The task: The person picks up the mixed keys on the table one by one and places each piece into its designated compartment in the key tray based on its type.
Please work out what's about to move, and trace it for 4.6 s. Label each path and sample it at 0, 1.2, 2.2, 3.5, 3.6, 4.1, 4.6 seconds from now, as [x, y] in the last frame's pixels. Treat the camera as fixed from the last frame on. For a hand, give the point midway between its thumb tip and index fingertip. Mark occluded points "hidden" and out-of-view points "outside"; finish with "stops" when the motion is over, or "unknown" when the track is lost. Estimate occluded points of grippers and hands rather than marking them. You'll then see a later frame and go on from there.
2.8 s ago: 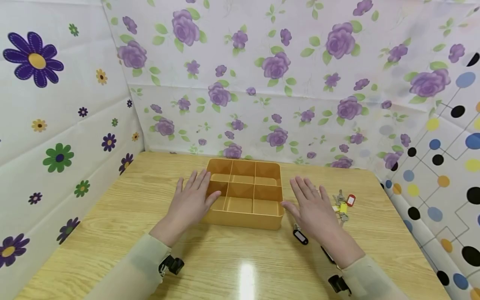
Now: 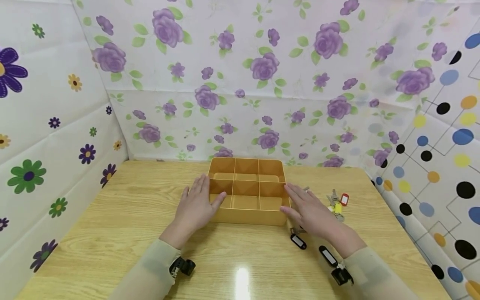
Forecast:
key with black tag: [329, 257] [329, 257] [329, 257] [329, 257] [329, 258] [318, 244] [313, 235]
right hand: [280, 195] [312, 211] [332, 239] [331, 255] [331, 255] [329, 248] [322, 239]

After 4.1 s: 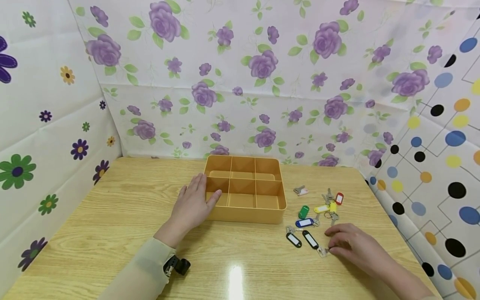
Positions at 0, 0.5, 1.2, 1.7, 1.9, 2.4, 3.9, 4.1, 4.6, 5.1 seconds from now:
key with black tag: [314, 242] [309, 234] [308, 233] [308, 234] [308, 234] [308, 233] [305, 195] [304, 193] [304, 188] [302, 189]
right hand: [324, 247] [318, 237] [315, 236] [316, 236] [316, 237] [315, 237] [304, 194] [303, 192] [300, 189] [299, 189]

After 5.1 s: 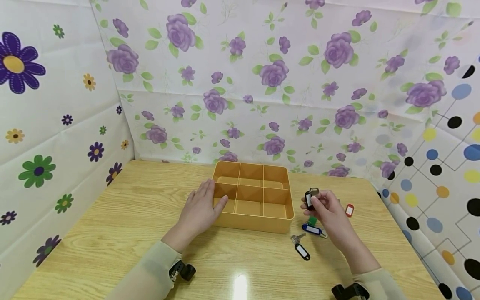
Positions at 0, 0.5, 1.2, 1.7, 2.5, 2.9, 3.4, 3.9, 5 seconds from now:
key with black tag: [311, 197] [307, 195] [301, 189] [295, 182] [289, 174] [284, 173] [281, 173] [277, 175] hidden
right hand: [307, 197] [306, 196] [301, 188] [295, 179] [290, 173] [285, 173] [282, 172] [279, 174] [278, 174]

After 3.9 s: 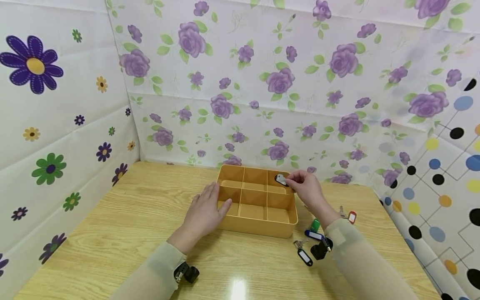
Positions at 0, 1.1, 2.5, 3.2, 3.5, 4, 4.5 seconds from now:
right hand: [283, 179] [282, 178] [300, 192] [306, 212] [305, 218] [304, 231] [300, 242]

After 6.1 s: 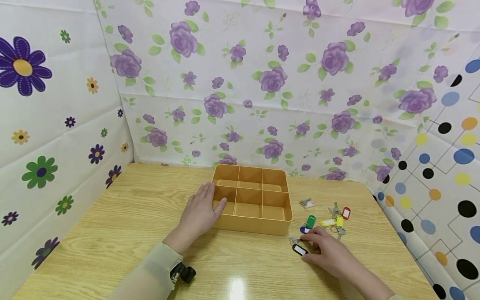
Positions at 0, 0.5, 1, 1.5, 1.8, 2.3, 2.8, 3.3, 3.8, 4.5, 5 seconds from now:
key with black tag: [299, 247] [299, 246] [300, 246] [299, 245] [299, 244] [299, 246] [299, 243] [299, 244] [301, 241] [310, 218] [304, 204]
right hand: [295, 246] [299, 246] [301, 246] [299, 244] [298, 243] [299, 246] [297, 242] [299, 244] [302, 241] [309, 219] [304, 206]

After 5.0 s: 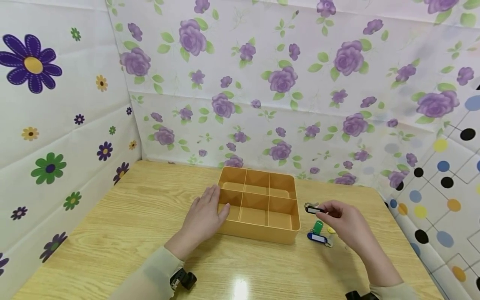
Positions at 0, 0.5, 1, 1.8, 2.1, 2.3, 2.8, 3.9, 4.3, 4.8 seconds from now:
key with black tag: [312, 209] [304, 200] [297, 194] [292, 190] [291, 187] [290, 186] [287, 188] [285, 188] [276, 196] hidden
right hand: [312, 211] [303, 202] [296, 196] [291, 192] [289, 190] [288, 188] [286, 190] stops

